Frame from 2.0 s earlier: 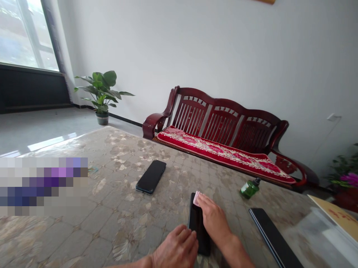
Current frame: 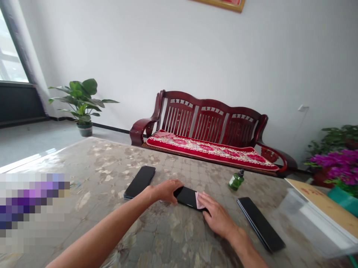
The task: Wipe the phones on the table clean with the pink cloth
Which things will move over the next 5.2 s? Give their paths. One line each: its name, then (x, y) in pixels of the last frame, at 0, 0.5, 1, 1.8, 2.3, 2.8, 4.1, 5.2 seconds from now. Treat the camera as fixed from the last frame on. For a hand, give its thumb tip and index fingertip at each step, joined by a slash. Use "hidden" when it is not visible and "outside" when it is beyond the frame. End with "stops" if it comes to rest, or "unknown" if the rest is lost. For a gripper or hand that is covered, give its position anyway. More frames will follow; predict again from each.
dark smartphone: (190, 198) (189, 205) (189, 206) stops
pink cloth: (200, 200) (184, 206) (185, 208) (189, 190) (187, 193) (187, 203) (188, 193) (188, 189)
left hand: (177, 203)/(186, 187) (174, 221)/(180, 207) (181, 232)/(178, 213) (181, 229)/(185, 220) (181, 230)/(184, 223) (181, 230)/(179, 230) stops
right hand: (208, 213)/(196, 196) (193, 213)/(181, 200) (194, 216)/(182, 202) (194, 197)/(185, 188) (191, 199)/(184, 190) (193, 211)/(183, 198) (190, 196)/(183, 187) (191, 193)/(182, 186)

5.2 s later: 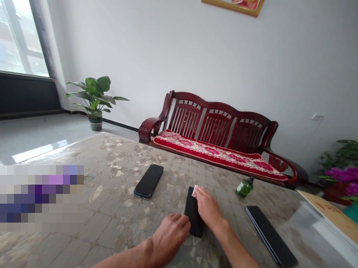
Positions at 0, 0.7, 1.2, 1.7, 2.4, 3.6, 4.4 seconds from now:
dark smartphone: (194, 211) (192, 208) (193, 203) (189, 205) (187, 203) (191, 203) (191, 204)
pink cloth: (195, 191) (191, 208) (189, 216) (173, 219) (190, 209) (187, 202) (198, 197)
left hand: (185, 232)/(185, 234) (182, 224)/(182, 228) (178, 206)/(181, 204) (176, 196)/(173, 201) (175, 195)/(175, 199) (182, 202)/(182, 204) (181, 201)/(181, 202)
right hand: (198, 196)/(189, 187) (199, 216)/(188, 203) (192, 220)/(185, 215) (175, 223)/(171, 218) (196, 210)/(189, 207) (194, 208)/(188, 196) (205, 202)/(197, 192)

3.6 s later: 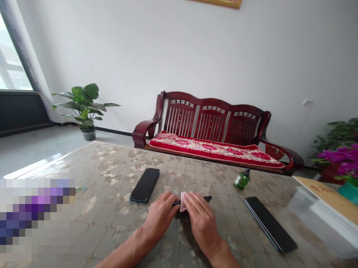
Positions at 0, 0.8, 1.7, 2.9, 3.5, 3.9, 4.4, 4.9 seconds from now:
pink cloth: (183, 202) (194, 196) (204, 190) (196, 194) (191, 195) (196, 187) (198, 195) (187, 202)
left hand: (179, 203)/(180, 205) (178, 202)/(179, 203) (178, 202)/(178, 203) (183, 201)/(182, 205) (183, 200)/(182, 206) (181, 197)/(180, 202) (180, 199)/(180, 197) (179, 203)/(181, 203)
right hand: (191, 207)/(183, 196) (202, 200)/(193, 191) (207, 193)/(205, 188) (203, 199)/(195, 187) (200, 201)/(194, 188) (197, 194)/(194, 187) (197, 197)/(193, 194) (191, 205)/(185, 195)

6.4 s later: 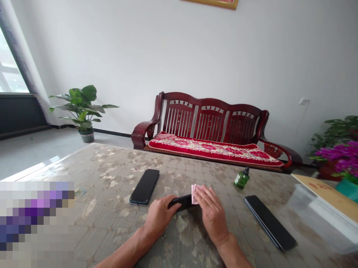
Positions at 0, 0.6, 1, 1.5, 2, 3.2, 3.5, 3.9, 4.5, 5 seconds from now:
dark smartphone: (187, 202) (188, 202) (189, 201) (188, 201) (187, 200) (195, 213) (197, 215) (195, 214) (198, 217) (197, 217)
pink cloth: (195, 194) (195, 196) (180, 203) (184, 203) (204, 187) (204, 190) (202, 188) (198, 186) (195, 207) (194, 200)
left hand: (177, 204)/(178, 205) (177, 206)/(178, 207) (178, 205)/(180, 205) (179, 205)/(181, 205) (177, 205)/(178, 205) (188, 235)/(198, 223) (193, 241)/(201, 230) (193, 240)/(199, 232) (195, 244)/(195, 237) (195, 242)/(198, 239)
right hand: (201, 201)/(192, 192) (200, 198)/(193, 189) (186, 208)/(178, 197) (191, 206)/(182, 196) (209, 193)/(204, 183) (209, 193)/(204, 187) (207, 190)/(201, 185) (202, 188)/(196, 182) (201, 215)/(191, 203) (196, 209)/(192, 194)

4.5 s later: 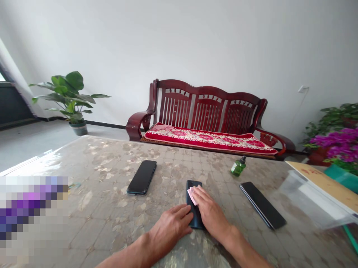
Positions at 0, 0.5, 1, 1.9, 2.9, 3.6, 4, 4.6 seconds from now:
pink cloth: (192, 195) (192, 188) (193, 187) (191, 187) (191, 200) (194, 193) stops
right hand: (198, 202)/(188, 192) (194, 197)/(190, 183) (194, 195)/(189, 183) (197, 192)/(188, 182) (201, 206)/(188, 195) (203, 202)/(190, 191) (201, 203)/(188, 192) (200, 201)/(188, 191)

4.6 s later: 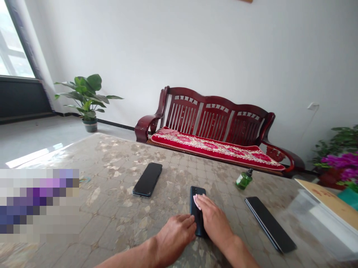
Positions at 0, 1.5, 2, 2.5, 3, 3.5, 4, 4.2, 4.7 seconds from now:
dark smartphone: hidden (198, 201) (194, 207) (195, 211) stops
pink cloth: (197, 201) (202, 207) (199, 190) (196, 195) (196, 200) (192, 204) (190, 203) (192, 189) (193, 188)
right hand: (204, 211)/(193, 199) (207, 212)/(198, 216) (201, 192)/(193, 191) (201, 203)/(192, 192) (201, 206)/(191, 197) (198, 208)/(187, 201) (196, 205)/(185, 199) (196, 192)/(187, 188) (195, 190)/(189, 192)

